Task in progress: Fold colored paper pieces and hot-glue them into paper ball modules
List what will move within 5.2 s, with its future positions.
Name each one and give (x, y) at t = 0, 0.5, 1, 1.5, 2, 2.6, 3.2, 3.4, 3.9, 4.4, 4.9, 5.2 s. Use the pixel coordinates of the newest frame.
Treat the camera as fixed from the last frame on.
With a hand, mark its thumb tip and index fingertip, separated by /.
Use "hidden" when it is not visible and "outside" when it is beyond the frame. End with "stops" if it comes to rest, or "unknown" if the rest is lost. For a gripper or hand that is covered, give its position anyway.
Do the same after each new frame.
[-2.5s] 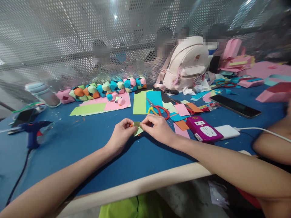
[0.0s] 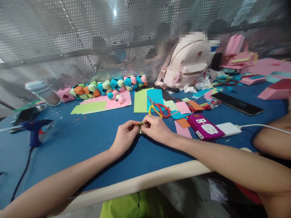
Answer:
green and orange folded paper module: (140, 127) (141, 127) (141, 128) (141, 128) (140, 127) (135, 124) (137, 125) (140, 128) (141, 124) (139, 126) (139, 127) (140, 129)
left hand: (140, 127)/(142, 126) (141, 125)/(138, 128) (142, 125)/(139, 126) (143, 125)/(141, 124) (142, 124)/(140, 123) (139, 121)/(136, 121) (138, 123)/(137, 124) (139, 126)/(140, 125) (140, 122)/(140, 121) (139, 123)/(139, 124) (141, 123)/(141, 124) (142, 123)/(143, 123)
right hand: (142, 126)/(146, 128) (142, 117)/(141, 121) (142, 120)/(141, 123) (143, 120)/(142, 123) (143, 120)/(142, 123) (142, 126)/(141, 128) (142, 126)/(141, 125) (142, 125)/(142, 123) (144, 121)/(147, 123) (141, 124)/(142, 124) (139, 124)/(141, 124) (141, 121)/(142, 124)

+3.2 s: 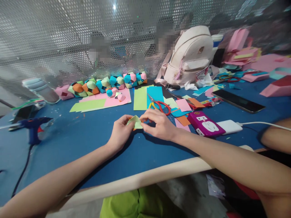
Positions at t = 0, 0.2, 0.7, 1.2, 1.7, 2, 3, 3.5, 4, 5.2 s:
green and orange folded paper module: (136, 123) (139, 126) (140, 121) (138, 123) (138, 125) (140, 126) (40, 207) outside (48, 144) (87, 127)
blue hot glue gun: (35, 127) (35, 127) (35, 127) (35, 127) (35, 127) (35, 127) (35, 127) (35, 127) (75, 120) (97, 127)
left hand: (137, 121)/(137, 121) (138, 124)/(139, 123) (139, 119)/(140, 118) (139, 120)/(139, 121) (141, 121)/(140, 121) (142, 121)/(143, 120) (30, 196)/(46, 188) outside (42, 140)/(54, 138) (89, 121)/(92, 124)
right hand: (141, 123)/(140, 123) (141, 123)/(141, 121) (144, 119)/(147, 121) (141, 122)/(141, 122) (139, 121)/(140, 121) (141, 119)/(142, 122) (41, 135)/(51, 126) (27, 135)/(42, 129) (65, 129)/(69, 132) (101, 133)/(101, 133)

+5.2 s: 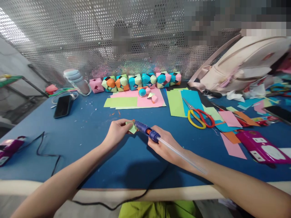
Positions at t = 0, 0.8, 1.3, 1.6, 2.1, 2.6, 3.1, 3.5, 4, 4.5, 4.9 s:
green and orange folded paper module: (133, 128) (133, 129) (133, 130) (134, 130) (133, 131) (134, 131) (129, 126) (129, 126) (135, 131) (138, 137) (137, 138)
blue hot glue gun: (147, 131) (148, 132) (146, 132) (147, 133) (149, 134) (150, 133) (155, 126) (153, 125) stops
left hand: (135, 123)/(136, 125) (135, 125)/(136, 126) (136, 126)/(136, 127) (136, 126)/(136, 127) (136, 127)/(137, 128) (135, 127)/(137, 130) (132, 122)/(132, 123) (129, 122)/(129, 122) (132, 127)/(133, 125) (136, 132)/(137, 132) (138, 133)/(139, 131)
right hand: (151, 138)/(151, 138) (151, 139)/(151, 139) (151, 141)/(150, 139) (151, 141)/(150, 139) (153, 140)/(153, 141) (153, 140)/(153, 141) (153, 132)/(153, 135) (151, 132)/(156, 129) (143, 149)/(144, 145) (141, 133)/(142, 134) (141, 134)/(142, 135)

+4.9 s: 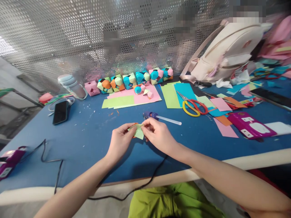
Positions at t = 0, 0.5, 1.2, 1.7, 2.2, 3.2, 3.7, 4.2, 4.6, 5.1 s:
green and orange folded paper module: (138, 131) (140, 132) (140, 135) (139, 135) (140, 137) (138, 140) (134, 130) (135, 127) (135, 129) (136, 132)
left hand: (138, 127)/(139, 125) (138, 128)/(139, 128) (139, 128)/(138, 128) (137, 128)/(137, 130) (137, 129)/(138, 132) (136, 132)/(137, 134) (130, 125)/(130, 124) (132, 128)/(131, 127) (140, 131)/(137, 127) (139, 128)/(136, 126)
right hand: (141, 127)/(142, 128) (141, 125)/(144, 128) (141, 128)/(141, 129) (142, 127)/(139, 129) (143, 129)/(142, 133) (142, 131)/(142, 139) (140, 133)/(140, 133) (141, 129)/(140, 128) (144, 128)/(141, 131) (143, 126)/(141, 132)

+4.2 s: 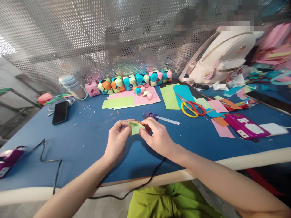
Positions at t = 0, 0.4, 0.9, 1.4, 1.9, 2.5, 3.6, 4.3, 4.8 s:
green and orange folded paper module: (135, 127) (136, 128) (136, 131) (131, 126) (134, 128) (132, 127) (134, 129) (135, 129) (142, 138)
blue hot glue gun: (150, 116) (150, 116) (150, 116) (150, 116) (151, 119) (147, 127) (149, 128) (155, 119) (155, 118)
left hand: (132, 128)/(132, 127) (140, 131)/(137, 126) (139, 128)/(136, 126) (134, 122)/(132, 121) (136, 124)/(135, 124) (135, 125)/(133, 124) (137, 127)/(135, 127) (139, 125)/(136, 125) (147, 132)/(143, 131)
right hand: (141, 129)/(140, 128) (144, 127)/(141, 131) (143, 126)/(141, 131) (158, 134)/(164, 138) (150, 122)/(151, 122) (148, 132)/(150, 132) (150, 133)/(152, 133) (154, 126)/(160, 125) (146, 132)/(147, 133)

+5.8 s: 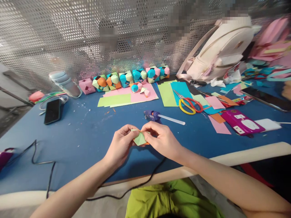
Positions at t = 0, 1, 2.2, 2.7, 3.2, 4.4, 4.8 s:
green and orange folded paper module: (140, 138) (138, 137) (141, 136) (141, 136) (138, 130) (134, 127) (134, 128)
blue hot glue gun: (152, 116) (152, 116) (152, 116) (152, 116) (152, 116) (149, 129) (150, 130)
left hand: (141, 131)/(139, 133) (138, 130)/(136, 132) (143, 136)/(137, 138) (143, 133)/(142, 131) (139, 127)/(138, 130) (133, 125)/(134, 126) (133, 126)/(134, 128)
right hand: (144, 133)/(142, 135) (144, 133)/(140, 132) (144, 131)/(143, 134) (145, 130)/(145, 136) (159, 133)/(162, 139) (150, 134)/(152, 135) (151, 134)/(153, 135)

